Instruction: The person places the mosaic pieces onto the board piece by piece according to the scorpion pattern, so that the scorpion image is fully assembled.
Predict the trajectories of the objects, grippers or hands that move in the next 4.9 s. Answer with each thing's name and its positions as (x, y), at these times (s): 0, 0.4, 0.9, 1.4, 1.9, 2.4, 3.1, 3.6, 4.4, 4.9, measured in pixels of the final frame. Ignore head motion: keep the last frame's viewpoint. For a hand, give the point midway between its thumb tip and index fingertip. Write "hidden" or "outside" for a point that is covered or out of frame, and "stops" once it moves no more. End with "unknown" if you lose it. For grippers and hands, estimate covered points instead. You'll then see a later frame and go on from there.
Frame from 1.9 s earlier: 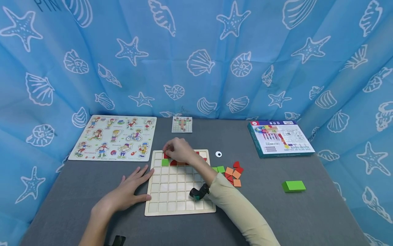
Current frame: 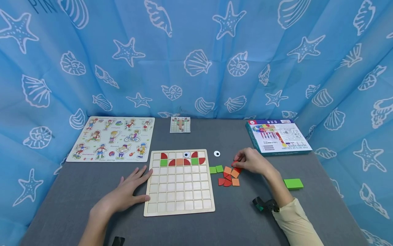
red quarter-circle tile: (235, 163) (233, 157) (204, 159) (176, 159) (160, 160) (156, 162) stops
right hand: (238, 164) (234, 161) (207, 161) (181, 160) (162, 158) (156, 162) (168, 163) (201, 161) (220, 155) (220, 158)

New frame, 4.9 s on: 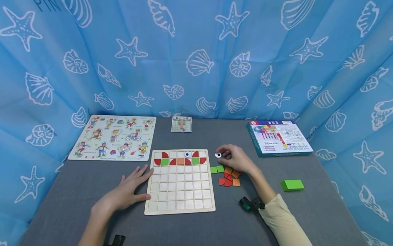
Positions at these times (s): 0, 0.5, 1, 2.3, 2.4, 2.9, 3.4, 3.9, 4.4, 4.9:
green square tile: (220, 169) (220, 169) (221, 169) (173, 169) stops
green square tile: (214, 170) (214, 170) (214, 170) (214, 170) (214, 170) (213, 170) (213, 169) (215, 169) (197, 167) (188, 169)
right hand: (221, 158) (223, 170) (224, 169) (176, 170) (176, 170) (191, 164) (216, 169) (217, 170) (201, 169) (192, 171)

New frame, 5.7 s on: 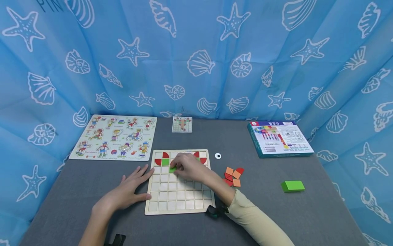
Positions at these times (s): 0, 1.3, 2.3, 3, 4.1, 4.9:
round white eye tile: (218, 156) (218, 156) (180, 153) (173, 155) stops
red quarter-circle tile: (222, 183) (222, 183) (222, 183) hidden (222, 181) (199, 175)
right hand: (177, 170) (220, 157) (184, 153) (176, 155) (223, 180) (202, 176)

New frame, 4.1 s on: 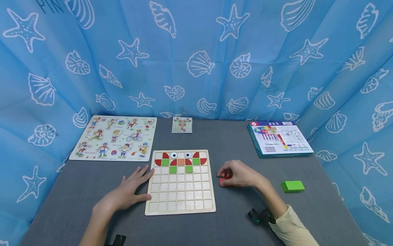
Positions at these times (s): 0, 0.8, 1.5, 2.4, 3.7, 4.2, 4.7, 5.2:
red quarter-circle tile: (222, 181) (199, 175) (189, 177) stops
red quarter-circle tile: (240, 171) (240, 171) (240, 171) (239, 169) (228, 168) (190, 173) (173, 177) (173, 177)
right hand: (223, 180) (202, 176) (192, 178) (236, 170) (231, 169) (194, 173) (176, 177) (173, 180)

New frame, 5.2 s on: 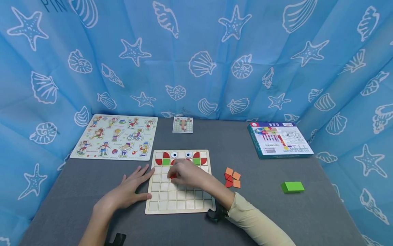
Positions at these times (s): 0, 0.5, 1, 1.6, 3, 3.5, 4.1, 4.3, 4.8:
orange square tile: (229, 172) (229, 172) (229, 171) (230, 171) (191, 169) (182, 168) stops
right hand: (173, 180) (184, 177) (218, 174) (233, 171) (196, 171) (187, 170) (212, 170) (226, 171) (238, 177)

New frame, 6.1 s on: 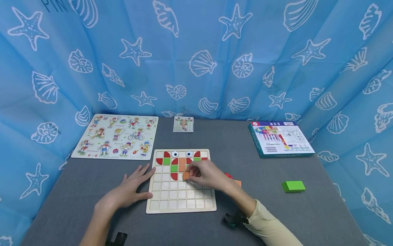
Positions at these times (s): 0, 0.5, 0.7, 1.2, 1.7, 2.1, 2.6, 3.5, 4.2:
orange square tile: (238, 183) (238, 183) (238, 183) (238, 183) (238, 184) (239, 185) (210, 180) (182, 185) (182, 184)
right hand: (192, 177) (188, 175) (188, 175) (217, 173) (238, 184) (239, 185) (214, 181) (188, 187) (222, 183)

